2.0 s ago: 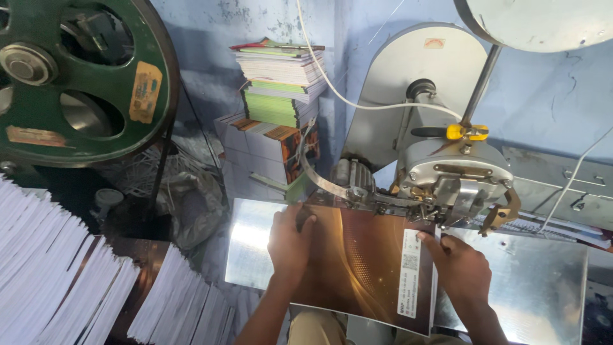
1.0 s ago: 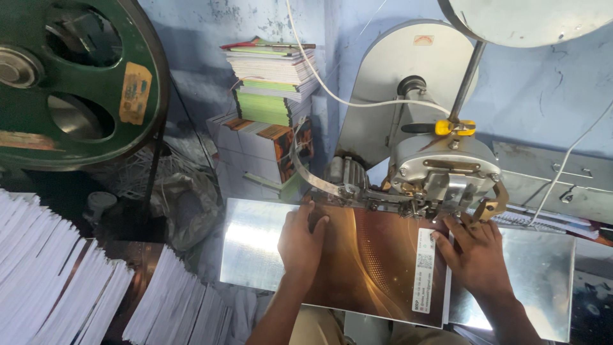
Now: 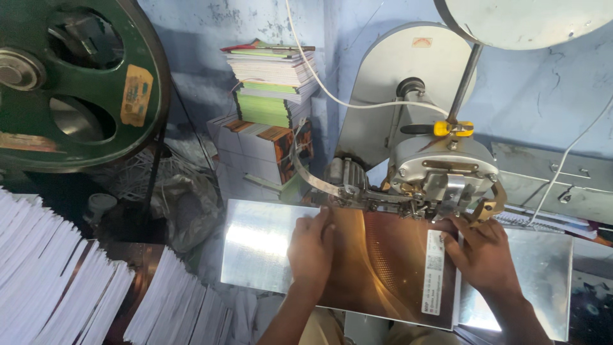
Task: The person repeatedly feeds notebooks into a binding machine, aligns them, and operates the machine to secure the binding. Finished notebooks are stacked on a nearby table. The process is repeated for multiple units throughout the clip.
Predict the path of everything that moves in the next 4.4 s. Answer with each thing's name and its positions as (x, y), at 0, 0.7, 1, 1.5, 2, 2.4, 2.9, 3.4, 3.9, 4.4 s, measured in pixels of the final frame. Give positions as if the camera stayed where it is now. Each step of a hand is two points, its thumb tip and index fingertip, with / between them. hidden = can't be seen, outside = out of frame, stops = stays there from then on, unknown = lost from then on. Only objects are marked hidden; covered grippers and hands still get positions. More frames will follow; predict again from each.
brown-covered notebook: (383, 266) (400, 269) (411, 270) (423, 270) (426, 271) (427, 271) (438, 272) (451, 275) (460, 276) (468, 276)
left hand: (331, 228)/(324, 209) (346, 230)/(342, 214) (354, 232)/(350, 215) (365, 233)/(360, 215) (368, 233)/(364, 216) (368, 233)/(364, 217) (378, 236)/(373, 217) (388, 238)/(385, 221) (399, 240)/(393, 218) (406, 243)/(402, 225)
right hand: (447, 240)/(451, 216) (445, 249)/(452, 216) (442, 251)/(450, 218) (448, 249)/(460, 217) (451, 248)/(465, 218) (452, 247)/(465, 217) (448, 251)/(453, 219) (433, 246)/(448, 221) (437, 244)/(445, 220) (445, 245)/(452, 217)

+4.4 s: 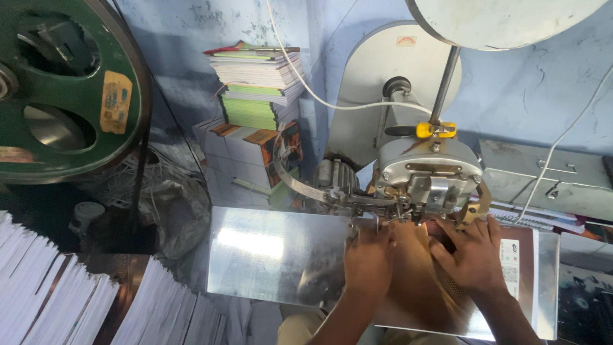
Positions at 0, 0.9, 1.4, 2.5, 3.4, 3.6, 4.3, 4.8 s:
brown-covered notebook: (456, 276) (465, 278) (466, 277) (474, 278) (493, 274) (503, 272) (526, 270) (559, 258)
left hand: (394, 245)/(389, 227) (401, 247)/(396, 226) (403, 246)/(393, 225) (410, 261)/(402, 223) (419, 278)/(400, 226) (416, 277)/(402, 227) (413, 277)/(401, 233) (417, 277)/(405, 232)
right hand: (432, 246)/(439, 217) (440, 245)/(451, 217) (442, 244)/(452, 217) (478, 260)/(457, 221) (498, 250)/(496, 218) (518, 246)/(515, 216) (553, 241)/(557, 230) (606, 242)/outside

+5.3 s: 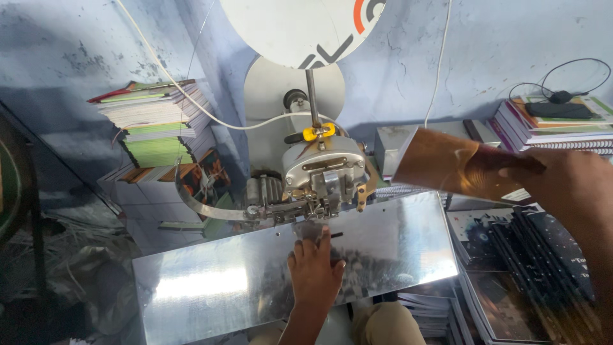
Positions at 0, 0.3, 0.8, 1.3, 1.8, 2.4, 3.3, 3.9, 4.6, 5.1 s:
brown-covered notebook: (471, 171) (483, 150) (446, 193) (451, 203) (447, 203) (447, 202) (447, 211) (450, 214) (480, 222) (527, 239)
left hand: (343, 266)/(324, 228) (343, 266)/(324, 229) (343, 265)/(324, 229) (344, 267)/(323, 230) (388, 242)/(384, 224) (402, 208)/(407, 220) (405, 211)/(415, 220) (406, 210)/(416, 220) (412, 215)/(415, 219) (413, 218)/(418, 221)
right hand: (509, 175)/(523, 166) (516, 162)/(525, 156) (449, 205)/(441, 187) (423, 216)/(421, 200) (419, 222)/(417, 201) (412, 231)/(414, 205) (474, 238)/(476, 223) (504, 251)/(491, 246) (533, 274)/(525, 266) (579, 298)/(570, 295)

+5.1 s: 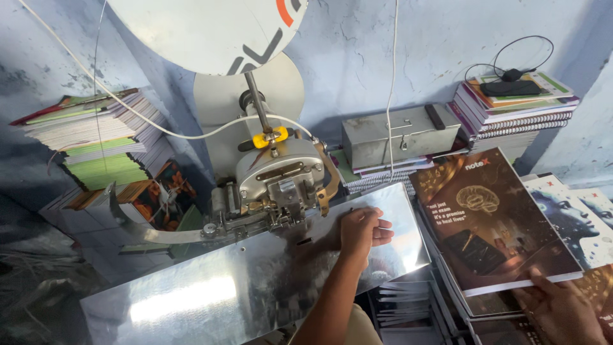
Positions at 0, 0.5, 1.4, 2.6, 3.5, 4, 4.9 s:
brown-covered notebook: (488, 218) (463, 225) (434, 219) hidden hidden hidden hidden
left hand: (378, 213)/(383, 215) (376, 213)/(382, 215) (376, 213)/(382, 216) (379, 215)/(383, 216) (373, 217)/(382, 220) (360, 228)/(365, 226) (300, 264)/(274, 256)
right hand: (539, 271)/(530, 269) (506, 268)/(501, 266) (449, 247)/(444, 248) (444, 180)/(446, 167) (376, 206)/(373, 187) (362, 210)/(365, 193) (360, 210)/(363, 194)

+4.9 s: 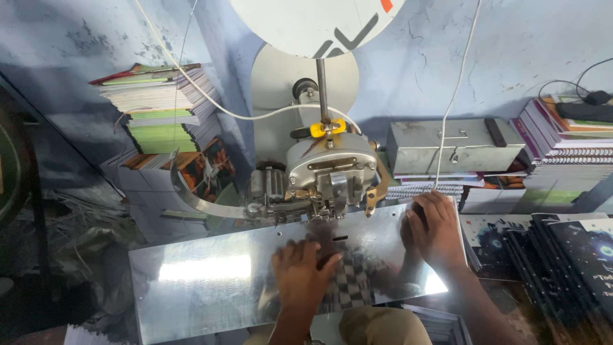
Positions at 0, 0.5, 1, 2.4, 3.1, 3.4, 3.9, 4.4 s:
left hand: (340, 258)/(316, 246) (276, 264)/(247, 238) (276, 264)/(248, 239) (236, 269)/(230, 248) (201, 277)/(195, 256) (169, 292)/(162, 270) (47, 337)/(29, 318) outside
right hand: (411, 215)/(417, 199) (413, 219)/(417, 199) (399, 229)/(414, 204) (253, 276)/(240, 251) (231, 277)/(226, 228) stops

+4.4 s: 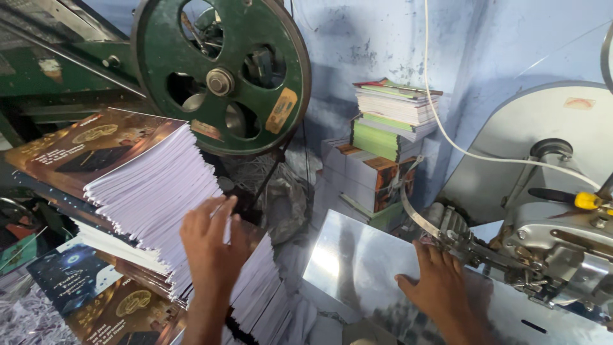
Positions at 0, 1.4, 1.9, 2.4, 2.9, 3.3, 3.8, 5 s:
brown-covered notebook: (101, 146) (98, 144) (105, 149) (107, 159) (106, 165) (109, 172) (120, 186) (249, 192)
left hand: (237, 219)/(232, 201) (131, 190)/(100, 168) (125, 185)/(115, 176) (142, 193)/(141, 175) (148, 207)/(146, 183) (162, 217)/(159, 192) (173, 241)/(168, 213) (217, 229)/(223, 213)
right hand: (399, 277)/(417, 237) (401, 278)/(420, 237) (399, 277)/(417, 236) (384, 275)/(403, 243) (281, 250)/(275, 242) (247, 204)/(235, 206) (215, 195)/(191, 205) (306, 220)/(298, 197)

